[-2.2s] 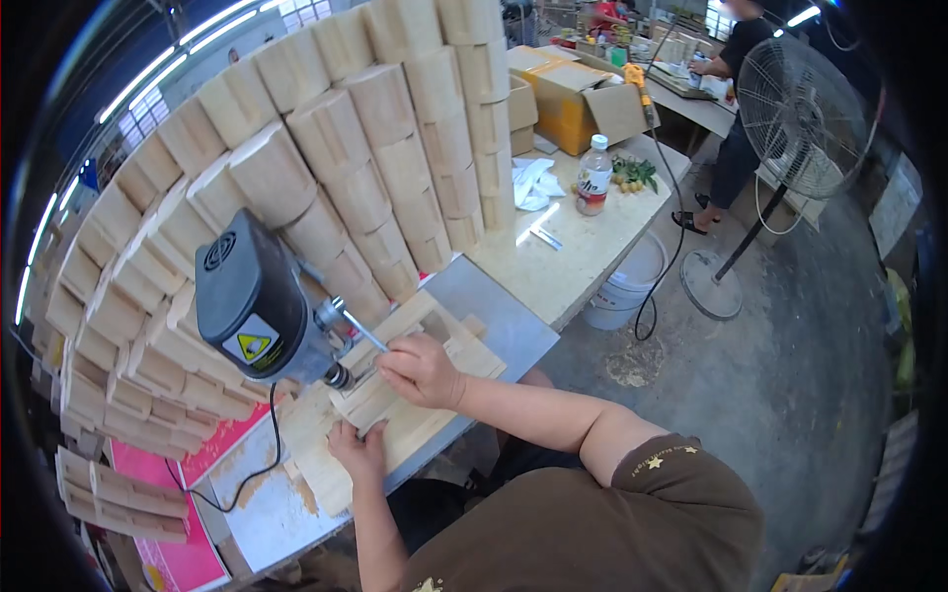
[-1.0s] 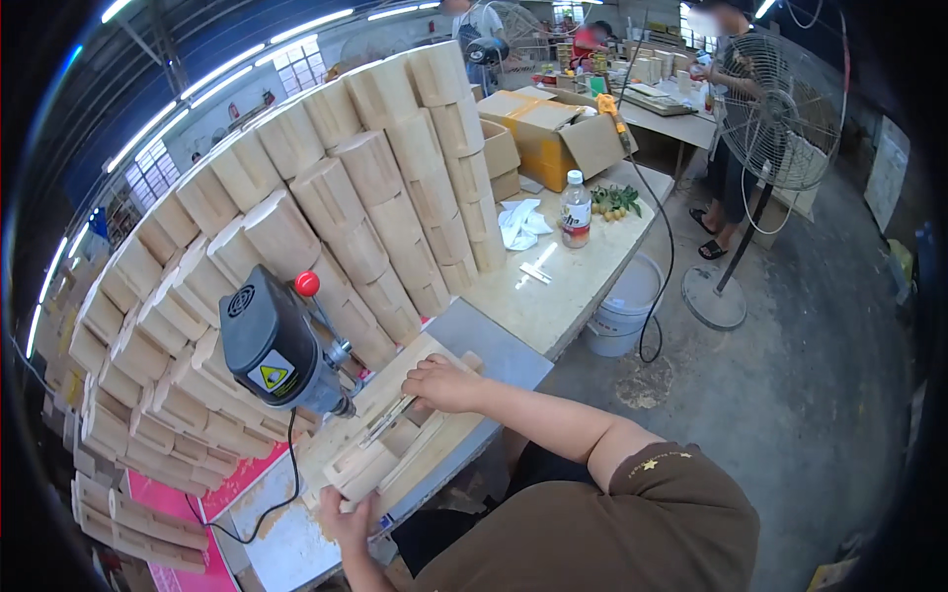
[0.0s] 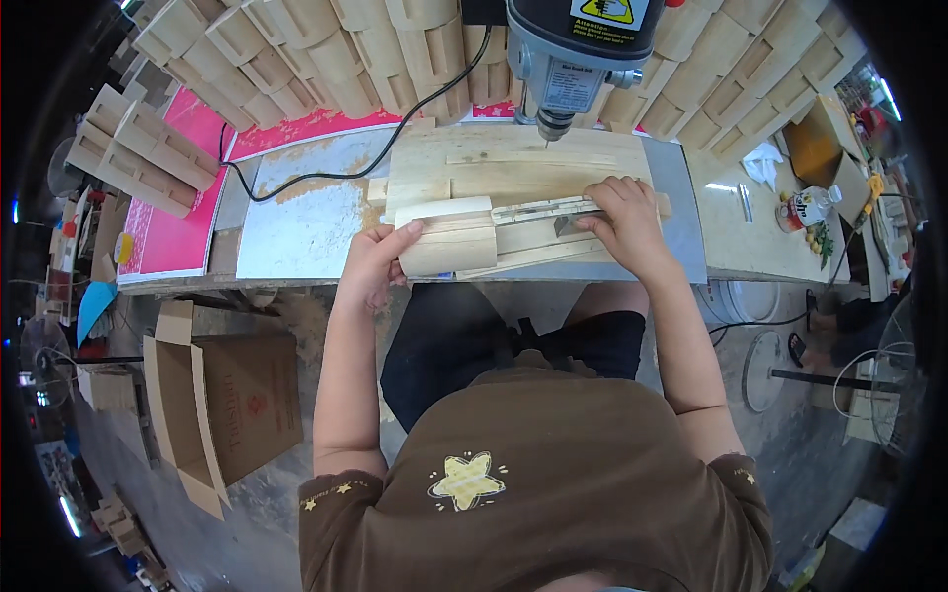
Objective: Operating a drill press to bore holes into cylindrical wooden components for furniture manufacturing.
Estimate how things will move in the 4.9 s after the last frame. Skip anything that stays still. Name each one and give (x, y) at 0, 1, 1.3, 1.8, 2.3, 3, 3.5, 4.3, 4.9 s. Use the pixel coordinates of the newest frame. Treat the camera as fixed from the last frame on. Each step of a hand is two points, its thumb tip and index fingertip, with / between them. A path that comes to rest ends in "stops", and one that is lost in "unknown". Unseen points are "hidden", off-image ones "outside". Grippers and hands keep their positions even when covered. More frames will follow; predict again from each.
grooved wooden cylinder: (447, 237) (521, 171) (519, 173) (517, 172) (490, 180) (506, 171) (511, 170) (505, 169) (518, 171)
wooden sliding jig: (545, 234) (576, 185) (584, 183) (584, 183) (536, 184) (553, 176) (555, 175) (591, 169) (566, 175)
drill press feed lever with red knob: (667, 9) (667, 9) (667, 9) (670, 53) (638, 113) (650, 38) (662, 67) (626, 117) (676, 22)
left hand: (415, 219)/(412, 243) (504, 227)/(476, 175) (490, 217)/(475, 179) (484, 213)/(475, 185) (470, 219)/(466, 195) (485, 211)/(481, 192) (495, 209)/(493, 189) stops
right hand: (584, 222)/(586, 198) (578, 178)/(586, 146) (616, 134)/(633, 102) (666, 15)/(676, 34) (609, 167)/(619, 147) outside outside/(632, 20) (586, 165)/(593, 150) outside

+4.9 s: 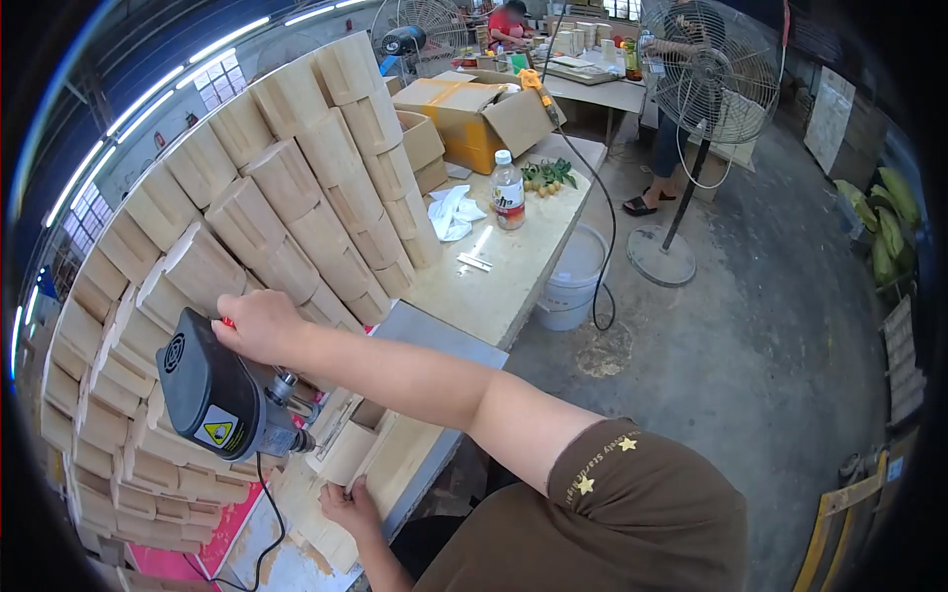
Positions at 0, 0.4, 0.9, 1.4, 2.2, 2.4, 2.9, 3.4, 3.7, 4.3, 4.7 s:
grooved wooden cylinder: (342, 450) (339, 450) (314, 525) (338, 520) (349, 442) (341, 452) stops
wooden sliding jig: (366, 417) (360, 418) (356, 449) (378, 461) (373, 414) (365, 425) (374, 415) (370, 418) (367, 423) (364, 417) (372, 432)
drill press feed lever with red knob: (249, 348) (235, 349) (235, 349) (235, 349) (235, 349) (235, 349) (240, 352) (283, 408) (313, 383) (253, 359) (255, 363)
left hand: (361, 482)/(346, 476) (357, 470)/(339, 464) (319, 545)/(312, 550) (315, 528)/(334, 543) (382, 484)/(338, 476) (363, 488)/(329, 478) (364, 489)/(333, 478) (361, 495)/(331, 482) (358, 492)/(342, 494) (365, 481)/(348, 474) (362, 482)/(345, 473)
right hand: (216, 331)/(235, 324) (353, 421)/(336, 398) (375, 429)/(364, 416) (381, 435)/(367, 419) (382, 413)/(356, 386) (368, 421)/(344, 395) (215, 311)/(227, 309) (321, 405)/(312, 394) (352, 412)/(329, 395) (217, 319)/(232, 321) (260, 373)/(282, 375)

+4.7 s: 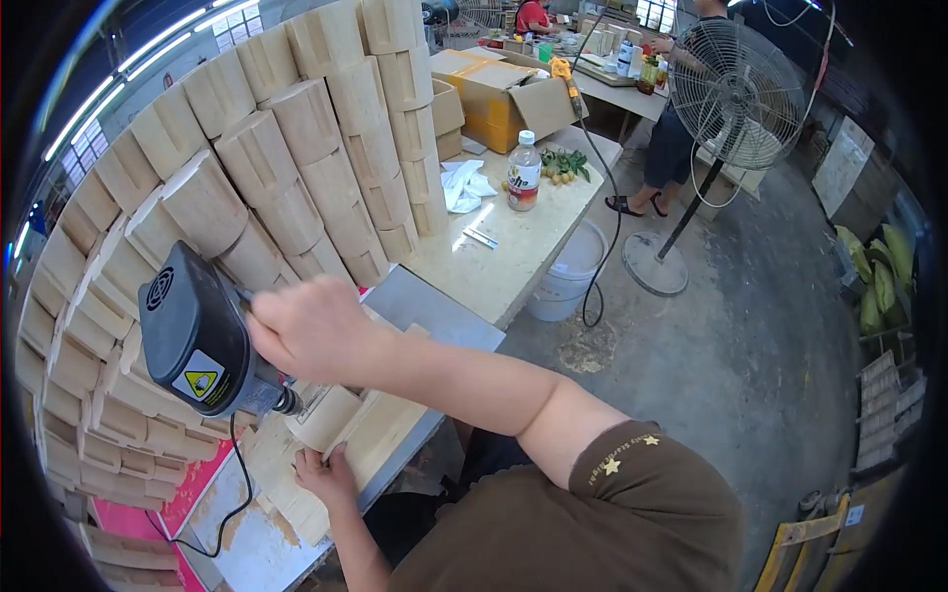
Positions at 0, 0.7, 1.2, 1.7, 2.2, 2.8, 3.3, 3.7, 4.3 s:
grooved wooden cylinder: (324, 416) (320, 418) (327, 414) (323, 413) (293, 489) (321, 499) (244, 567) (248, 575) hidden
wooden sliding jig: (357, 398) (354, 403) (357, 379) (348, 380) (345, 422) (376, 438) (376, 440) (379, 429) (389, 416)
drill press feed lever with red knob: (255, 306) (309, 353) (246, 289) (249, 298) stops
left hand: (340, 450)/(323, 438) (340, 450)/(324, 438) (340, 450)/(323, 441) (340, 442)/(322, 434) (301, 512)/(288, 511) (302, 505)/(312, 513) (275, 578)/(250, 569) (276, 569)/(232, 581) (135, 567)/(126, 577)
right hand: (256, 319)/(280, 324) (336, 391)/(327, 380) (217, 260)/(235, 257) (351, 369)/(334, 344) (371, 390)/(359, 373) (393, 400)/(375, 388) (404, 396)/(386, 382) (409, 388)/(391, 373) (424, 384)/(405, 368)

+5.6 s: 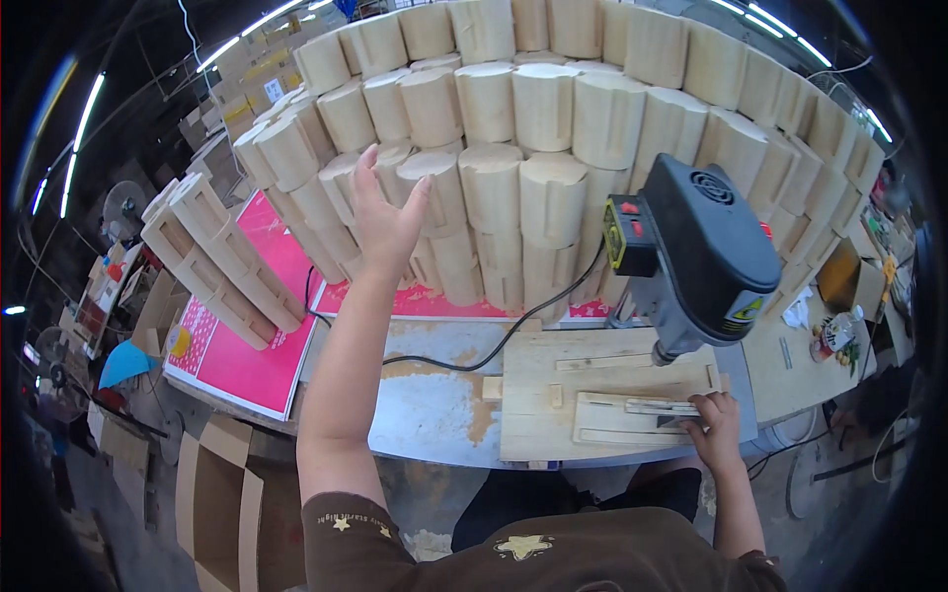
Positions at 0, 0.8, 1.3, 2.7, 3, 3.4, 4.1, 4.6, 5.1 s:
grooved wooden cylinder: (434, 192) (417, 192) (516, 391) (627, 398) (608, 368) (606, 365) (607, 365) (614, 363) (618, 363)
wooden sliding jig: (637, 419) (634, 415) (636, 418) (675, 404) (658, 379) (657, 377) (663, 372) (669, 372) (674, 371)
drill press feed lever with red knob: (767, 235) (767, 235) (767, 235) (767, 235) (767, 235) (767, 235) (747, 286) (731, 335) (743, 334)
left hand: (423, 182)/(370, 149) (433, 208)/(397, 195) (498, 383)/(483, 353) (618, 438)/(596, 400) (601, 426)/(577, 380) (584, 410)/(576, 374) (585, 407)/(578, 376) (588, 405)/(582, 376) (590, 403)/(583, 381)
right hand: (686, 427)/(694, 403) (680, 420)/(689, 395) (680, 418)/(687, 395) (681, 398)/(685, 375) (665, 373)/(669, 348) (662, 370)/(672, 344) (751, 224)/(751, 229) (734, 355)/(730, 337) (743, 340)/(737, 335)

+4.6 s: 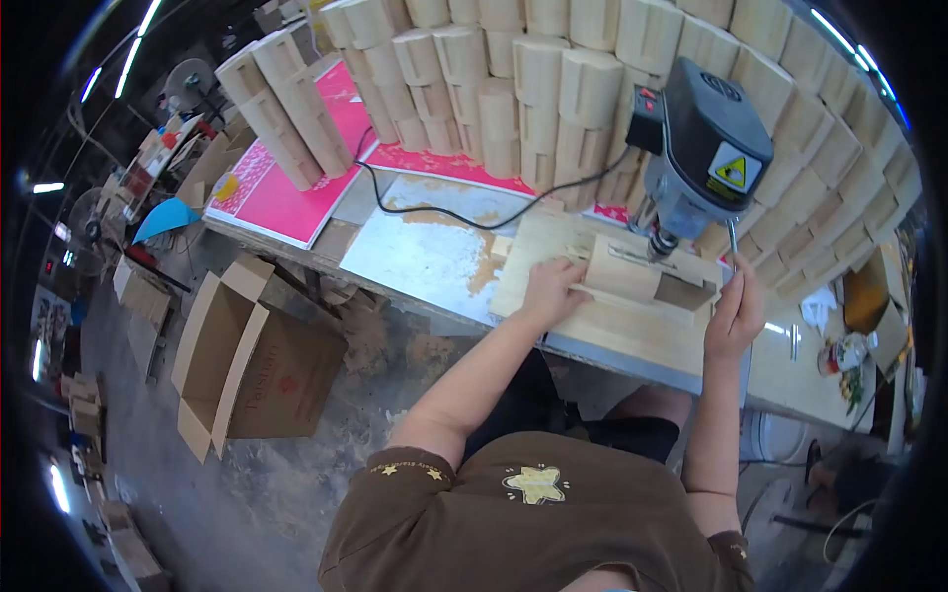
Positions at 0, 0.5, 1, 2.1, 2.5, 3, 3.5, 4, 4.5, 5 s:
grooved wooden cylinder: (624, 269) (628, 271) (641, 277) (617, 273) (621, 268) (496, 282) (562, 310) (626, 315) (634, 272) (624, 269)
wooden sliding jig: (673, 293) (679, 294) (688, 299) (658, 287) (681, 290) (635, 321) (635, 332) (668, 335) (673, 292) (673, 293)
drill press feed lever with red knob: (733, 246) (744, 245) (753, 195) (751, 178) (760, 173) (760, 173) hidden hidden hidden hidden
left hand: (587, 299)/(588, 267) (590, 297)/(589, 272) (607, 306)/(608, 269) (593, 299)/(595, 279) (603, 291)/(603, 270) (480, 287)/(465, 286) (545, 284)/(534, 306) (598, 335)/(590, 305) (600, 310)/(598, 265) (588, 304)/(589, 265)
right hand: (735, 276)/(735, 258) (746, 260)/(741, 255) (767, 152)/(764, 165) (743, 137)/(747, 161) (685, 256)/(687, 239) (672, 327)/(682, 306) (666, 331)/(674, 311) (673, 336)/(679, 303) (671, 298)/(685, 262) (788, 170)/(804, 157)

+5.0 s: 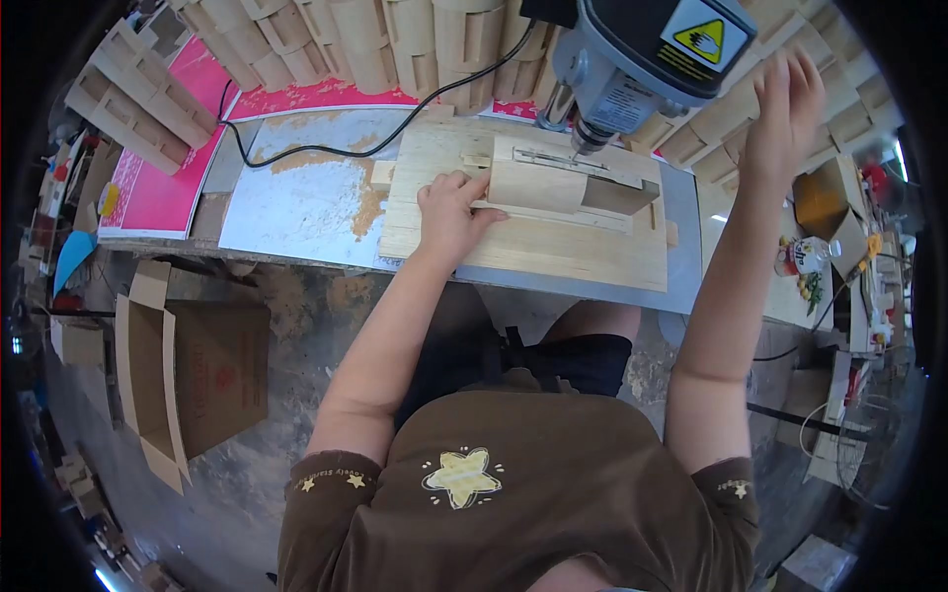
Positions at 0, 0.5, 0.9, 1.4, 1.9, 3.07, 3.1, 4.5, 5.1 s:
grooved wooden cylinder: (538, 175) (534, 177) (533, 177) (569, 182) (561, 182) (500, 180) (486, 185) (547, 187) (521, 179)
wooden sliding jig: (601, 197) (597, 197) (596, 196) (629, 204) (622, 201) (569, 192) (562, 195) (599, 205) (585, 197)
drill press feed lever with red knob: hidden (692, 134) (669, 146) (711, 75) (678, 135) (611, 25) (611, 25) hidden (706, 72)
left hand: (500, 220)/(494, 175) (496, 219)/(492, 175) (496, 218)/(491, 174) (526, 217)/(522, 182) (524, 223)/(521, 181) (476, 205)/(471, 179) (462, 206)/(456, 182) (517, 245)/(499, 184) (491, 220)/(485, 178)
right hand: (750, 60)/(767, 49) (713, 150)/(707, 156) (644, 186)/(645, 173) (722, 7)/(721, 20) (677, 179)/(670, 169) (593, 183)/(605, 182) (593, 192)/(605, 190) (601, 208)/(614, 170) (765, 25)/(750, 20)

